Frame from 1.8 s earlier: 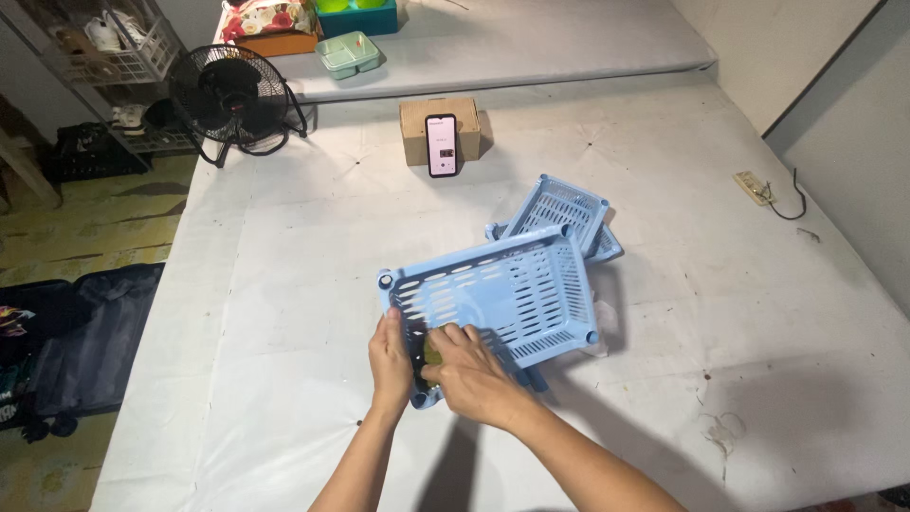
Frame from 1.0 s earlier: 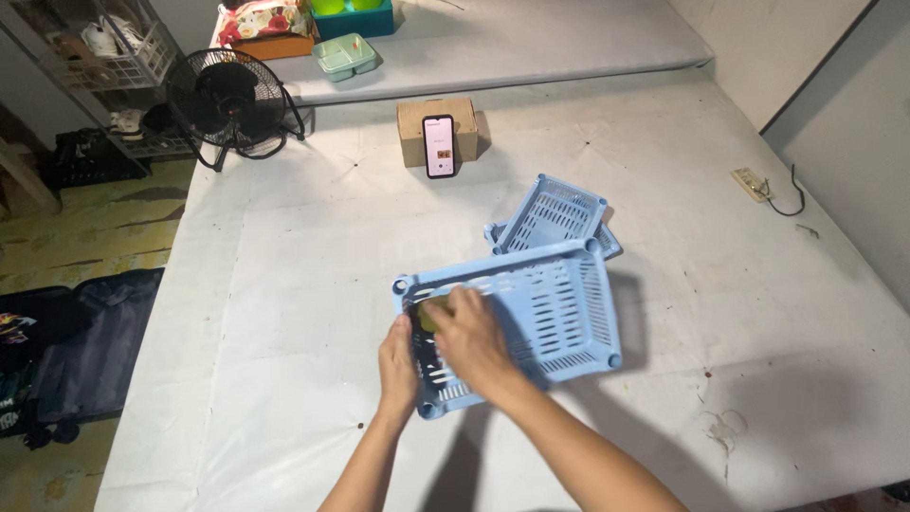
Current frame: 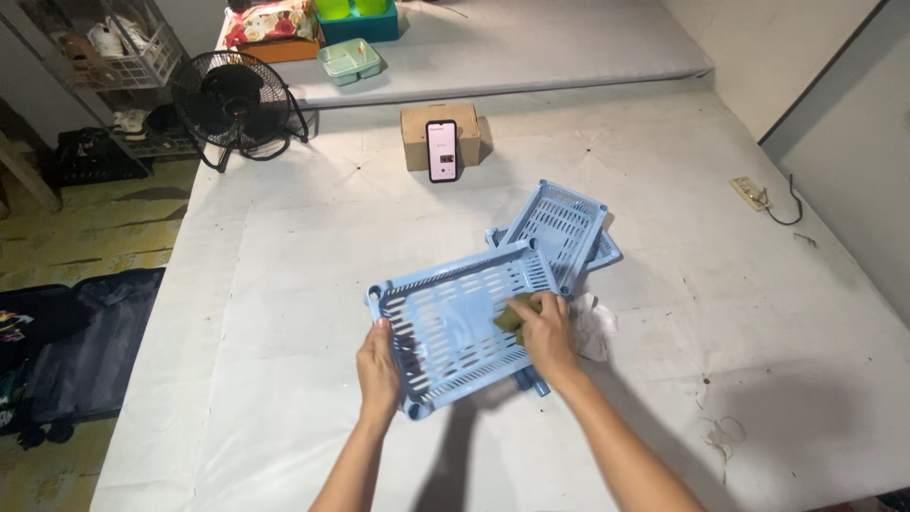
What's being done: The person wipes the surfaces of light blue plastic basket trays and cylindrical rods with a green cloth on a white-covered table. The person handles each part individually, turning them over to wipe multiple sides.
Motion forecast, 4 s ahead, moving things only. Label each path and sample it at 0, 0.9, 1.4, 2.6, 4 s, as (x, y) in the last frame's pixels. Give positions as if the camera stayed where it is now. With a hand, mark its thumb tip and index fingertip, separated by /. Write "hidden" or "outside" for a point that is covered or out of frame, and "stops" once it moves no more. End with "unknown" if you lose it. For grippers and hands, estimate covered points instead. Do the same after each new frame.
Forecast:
olive green cloth: (518, 314) (471, 322) (502, 304) (454, 360) (508, 329)
left hand: (379, 321)/(403, 320) (400, 319)/(418, 319) (396, 316)/(395, 300) (401, 329)/(386, 308) (382, 326)/(381, 304)
right hand: (527, 323)/(507, 302) (443, 359)/(444, 311) (512, 321)/(495, 298) (458, 382)/(457, 353) (515, 348)/(499, 328)

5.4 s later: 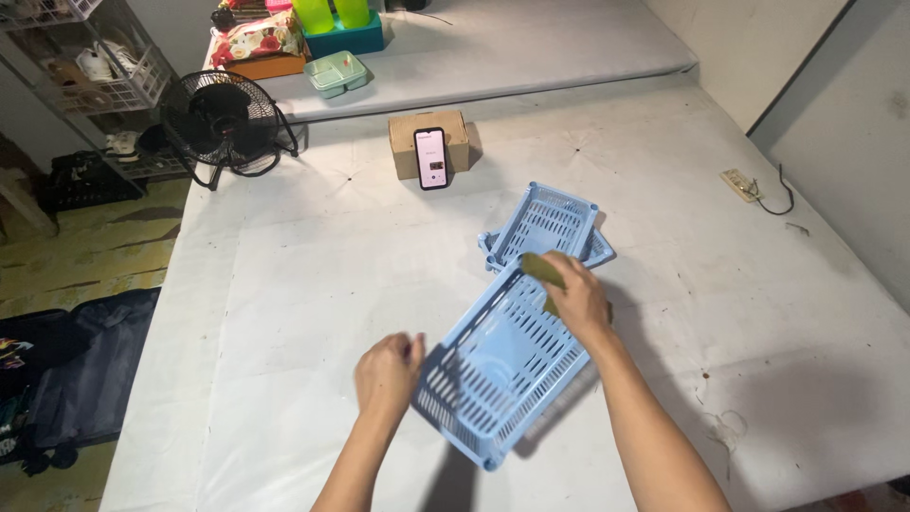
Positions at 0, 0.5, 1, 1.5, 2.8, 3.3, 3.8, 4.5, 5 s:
light blue plastic basket tray with legs: (505, 358) (488, 374) (492, 380) (504, 373) (498, 379) (495, 379) (484, 376) (480, 378) (470, 366)
olive green cloth: (547, 277) (513, 277) (484, 294) (481, 302) (492, 303) (479, 307) (505, 296) (512, 331) (520, 293)
left hand: (422, 336)/(409, 354) (451, 356)/(449, 328) (450, 366)/(447, 333) (455, 373)/(452, 344) (451, 381)/(445, 351) (448, 380)/(444, 353) (437, 382)/(428, 347) (440, 381)/(426, 344) (423, 373)/(428, 361)
right hand: (541, 282)/(540, 258) (509, 296)/(497, 262) (487, 308)/(472, 276) (469, 312)/(472, 289) (479, 310)/(482, 288) (467, 311)/(469, 289) (496, 309)/(492, 288) (501, 328)/(509, 328) (509, 289)/(512, 265)

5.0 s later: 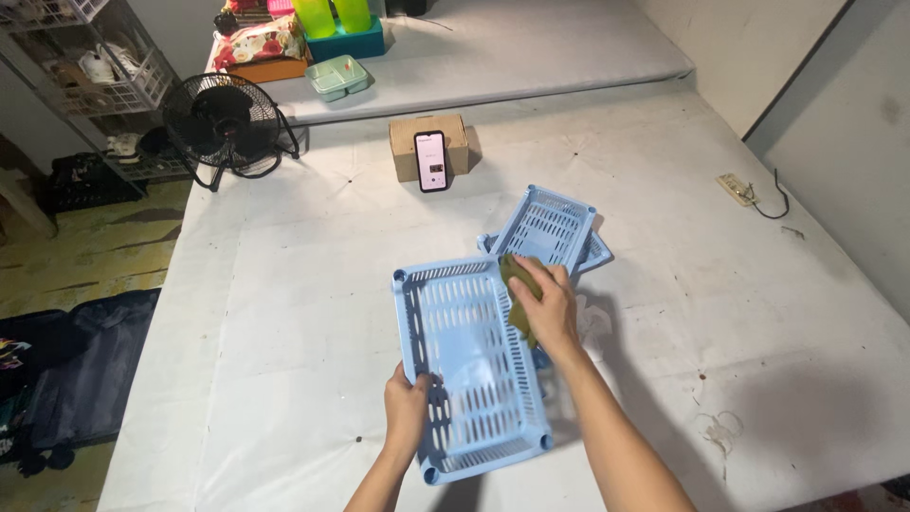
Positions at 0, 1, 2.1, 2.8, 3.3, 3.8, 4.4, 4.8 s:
light blue plastic basket tray with legs: (471, 367) (470, 359) (472, 349) (458, 344) (472, 360) (462, 351) (442, 340) (472, 362)
olive green cloth: (520, 294) (511, 303) (471, 295) (451, 337) (434, 350) (433, 350) (434, 372) (473, 307)
left hand: (425, 374)/(429, 362) (422, 370)/(428, 364) (405, 345)/(435, 357) (393, 342)/(419, 362) (406, 347)/(428, 358) (401, 342)/(421, 355) (378, 336)/(400, 358) (408, 347)/(433, 362)
right hand: (510, 290)/(512, 267) (505, 319)/(498, 295) (456, 314)/(457, 284) (449, 355)/(441, 326) (432, 368)/(425, 342) (432, 361)/(426, 345) (443, 385)/(430, 368) (473, 317)/(469, 300)

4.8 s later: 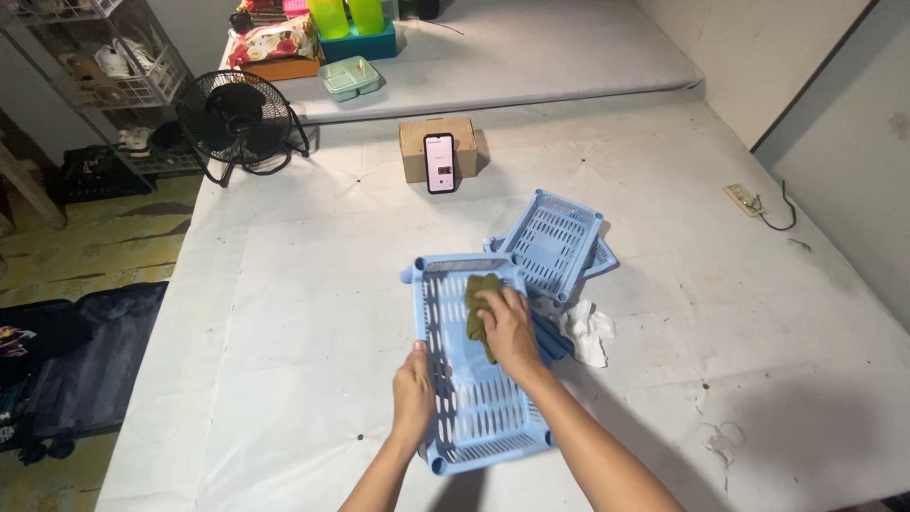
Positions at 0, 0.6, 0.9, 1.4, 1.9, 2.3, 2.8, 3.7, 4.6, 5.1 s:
light blue plastic basket tray with legs: (479, 361) (476, 353) (496, 370) (467, 358) (493, 372) (480, 364) (416, 324) (458, 345) (394, 307) (402, 313)
olive green cloth: (482, 307) (443, 356) (458, 312) (451, 383) (478, 280) (515, 284) (481, 356) (505, 322) (494, 337) (493, 354)
left hand: (417, 343)/(441, 360) (412, 339)/(432, 359) (432, 349)/(450, 371) (405, 340)/(425, 370) (451, 351)/(451, 347) (433, 342)/(442, 346) (372, 330)/(389, 338) (403, 338)/(422, 349) (357, 335)/(364, 330) (384, 351)/(379, 341)
right hand: (481, 316)/(479, 299) (441, 371)/(434, 353) (453, 320)/(449, 306) (444, 391)/(437, 379) (471, 302)/(474, 259) (510, 287)/(522, 254) (476, 345)/(497, 333) (494, 304)/(506, 294) (494, 326)/(507, 322) (483, 329)/(490, 324)

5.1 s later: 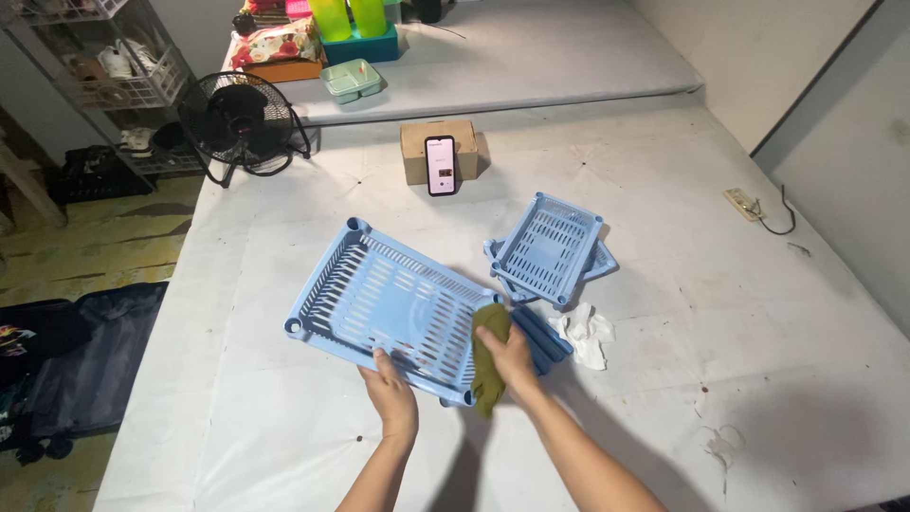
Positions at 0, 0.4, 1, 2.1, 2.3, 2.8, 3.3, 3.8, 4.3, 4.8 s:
light blue plastic basket tray with legs: (398, 313) (420, 317) (424, 314) (411, 312) (415, 309) (429, 314) (435, 342) (459, 367) (453, 347) (461, 335)
olive green cloth: (489, 354) (501, 343) (514, 330) (530, 317) (475, 343) (467, 348) (494, 345) (486, 326) (491, 306) (446, 360)
left hand: (379, 351)/(375, 342) (434, 368)/(429, 355) (434, 371)/(428, 352) (417, 349)/(409, 340) (417, 337)/(409, 330) (405, 331)/(423, 345) (411, 343)/(403, 317) (424, 356)/(411, 363) (402, 351)/(406, 371) (405, 347)/(418, 359)
right hand: (479, 329)/(487, 324) (486, 335)/(505, 313) (509, 308)/(523, 280) (507, 314)/(539, 279) (453, 360)/(467, 313) (472, 369)/(466, 342) (492, 374)/(492, 348) (495, 350)/(480, 317) (477, 319)/(488, 282) (443, 369)/(442, 341)

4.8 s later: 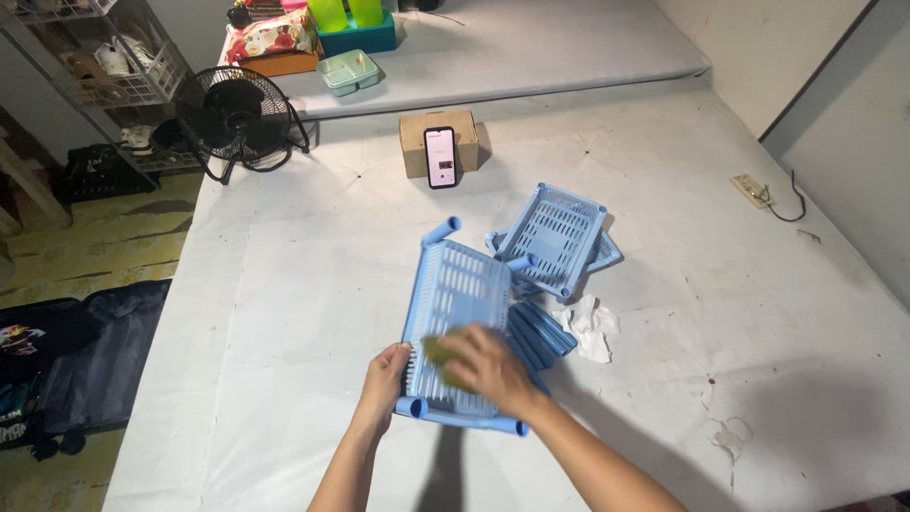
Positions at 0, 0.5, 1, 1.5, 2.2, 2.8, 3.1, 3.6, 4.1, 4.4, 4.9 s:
light blue plastic basket tray with legs: (462, 333) (467, 340) (458, 329) (465, 339) (476, 340) (484, 351) (472, 337) (472, 343) (444, 324) (461, 337) (436, 324)
olive green cloth: (448, 358) (472, 333) (462, 330) (472, 330) (487, 317) (506, 291) (474, 324) (493, 304) (476, 358) (504, 310) (475, 355)
left hand: (406, 346)/(420, 358) (423, 348)/(430, 368) (419, 342)/(426, 357) (424, 345)/(432, 367) (422, 342)/(438, 363) (426, 347)/(435, 376) (409, 344)/(426, 364) (411, 347)/(428, 367) (383, 342)/(405, 350) (397, 347)/(421, 355) (376, 347)/(399, 347)
right hand: (445, 367)/(443, 340) (463, 329)/(469, 304) (463, 336)/(459, 314) (467, 336)/(471, 316) (479, 313)/(486, 288) (501, 285)/(513, 267) (466, 329)/(477, 310) (485, 299)/(496, 281) (470, 365)/(469, 338) (494, 307)/(505, 288) (469, 360)/(466, 334)

